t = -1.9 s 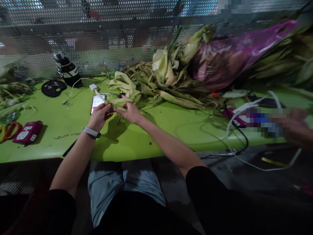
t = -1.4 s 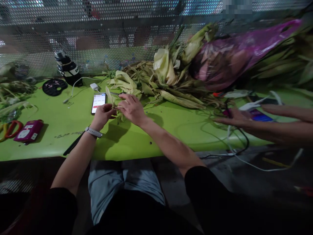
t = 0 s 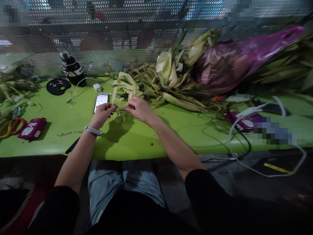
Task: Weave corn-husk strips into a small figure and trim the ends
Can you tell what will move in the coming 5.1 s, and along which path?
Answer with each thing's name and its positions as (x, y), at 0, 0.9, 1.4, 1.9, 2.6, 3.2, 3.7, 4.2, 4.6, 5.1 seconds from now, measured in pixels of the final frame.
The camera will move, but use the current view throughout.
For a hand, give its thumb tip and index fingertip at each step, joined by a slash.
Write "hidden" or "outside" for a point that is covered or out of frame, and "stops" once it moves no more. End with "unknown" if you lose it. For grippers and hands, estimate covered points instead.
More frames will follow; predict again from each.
woven corn-husk strip figure: (119, 109) (123, 108) (119, 109) (119, 110) (123, 110) (123, 110) (124, 110) (125, 106) (127, 108) (130, 104)
left hand: (118, 107)/(116, 109) (123, 112)/(122, 104) (119, 108)/(111, 105) (122, 111)/(113, 107) (119, 108)/(118, 106) (121, 108)/(120, 107) (121, 108)/(118, 107) (120, 106)/(116, 106) (123, 107)/(119, 109) (120, 109)/(118, 110)
right hand: (124, 108)/(127, 108) (122, 104)/(125, 105) (119, 107)/(121, 102) (119, 108)/(118, 105) (124, 108)/(123, 108) (125, 107)/(125, 108) (124, 107)/(124, 107) (131, 94)/(128, 105) (128, 95)/(127, 103) (136, 88)/(130, 94)

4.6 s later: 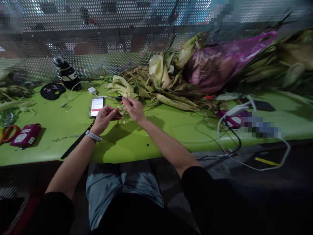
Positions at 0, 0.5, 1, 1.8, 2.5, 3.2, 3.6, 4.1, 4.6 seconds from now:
woven corn-husk strip figure: (122, 110) (125, 107) (119, 115) (114, 111) (113, 109) (119, 113) (121, 109) (121, 110) (123, 111)
left hand: (118, 110)/(114, 112) (115, 112)/(113, 113) (121, 115)/(122, 117) (112, 108)/(115, 114) (109, 106)/(111, 111) (114, 114)/(114, 114) (116, 111)/(115, 111) (116, 111)/(118, 110) (121, 111)/(121, 107)
right hand: (122, 98)/(122, 106) (130, 91)/(124, 97) (109, 104)/(119, 111) (100, 73)/(102, 71) (102, 78)/(101, 75) (153, 78)/(150, 80) (142, 88)/(138, 95) (127, 97)/(128, 99) (122, 102)/(123, 109)

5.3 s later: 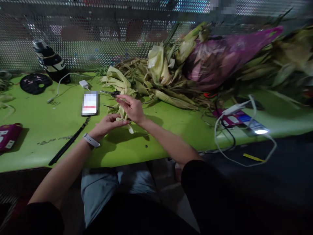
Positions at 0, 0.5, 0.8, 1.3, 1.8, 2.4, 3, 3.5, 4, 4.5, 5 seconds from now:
woven corn-husk strip figure: (124, 116) (116, 111) (115, 110) (113, 110) (115, 110) (119, 114) (119, 112) (117, 115) (117, 111) stops
left hand: (128, 123)/(125, 123) (116, 114)/(116, 111) (114, 111)/(110, 108) (112, 112)/(107, 112) (113, 112)/(115, 108) (119, 117)/(121, 120) (117, 113)/(119, 118) (113, 112)/(116, 113) (112, 109)/(109, 100) (113, 109)/(112, 101) (116, 112)/(117, 110)
right hand: (117, 101)/(115, 97) (126, 98)/(127, 103) (118, 114)/(120, 116) (128, 111)/(126, 112) (113, 107)/(111, 107) (113, 110)/(115, 110) (116, 102)/(122, 108) (115, 104)/(117, 115) (113, 113)/(116, 111) (119, 107)/(122, 106) (117, 104)/(115, 109)

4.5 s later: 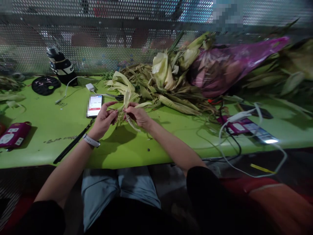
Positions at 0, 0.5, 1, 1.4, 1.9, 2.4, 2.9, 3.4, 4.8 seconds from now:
woven corn-husk strip figure: (123, 113) (122, 114) (122, 115) (118, 113) (117, 114) (121, 115) stops
left hand: (118, 111)/(117, 104) (120, 115)/(121, 113) (125, 118)/(121, 124) (119, 113)/(116, 117) (118, 112)/(116, 114) (126, 120)/(125, 121) (125, 119)/(123, 125) (123, 119)/(123, 123) (123, 121)/(124, 120)
right hand: (124, 110)/(126, 109) (121, 107)/(120, 111) (120, 106)/(121, 113) (117, 115)/(122, 121) (118, 117)/(123, 122) (118, 113)/(117, 113) stops

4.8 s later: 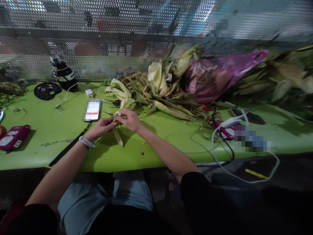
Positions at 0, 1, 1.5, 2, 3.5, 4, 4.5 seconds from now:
woven corn-husk strip figure: (117, 121) (118, 121) (118, 121) (119, 121) (113, 115) stops
left hand: (118, 125)/(120, 125) (115, 120)/(117, 123) (117, 122)/(118, 126) (118, 123)/(118, 127) (112, 114)/(113, 115) (108, 112)/(111, 114) (113, 114)/(113, 117)
right hand: (114, 116)/(115, 119) (116, 116)/(117, 118) (116, 117)/(117, 119) (116, 116)/(118, 118) (111, 122)/(115, 127) (112, 117)/(118, 128) (113, 119)/(118, 127)

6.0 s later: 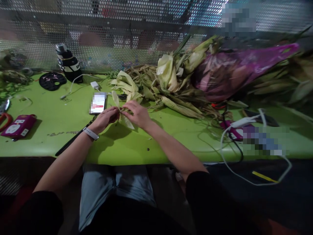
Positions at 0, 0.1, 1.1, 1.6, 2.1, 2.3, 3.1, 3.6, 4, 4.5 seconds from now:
left hand: (118, 111)/(119, 113) (120, 112)/(120, 113) (125, 119)/(124, 117) (126, 119)/(126, 119) (123, 114)/(120, 116) (123, 114)/(120, 116) (124, 116)/(120, 118) (123, 119)/(124, 117) (124, 119)/(126, 112) (123, 118)/(122, 112)
right hand: (121, 113)/(122, 109) (123, 109)/(123, 109) (124, 105)/(127, 111) (125, 117)/(123, 110) (129, 109)/(129, 110) (118, 123)/(119, 123) (119, 128)/(126, 130) (124, 108)/(127, 112) (123, 109)/(120, 111) (125, 106)/(122, 110)

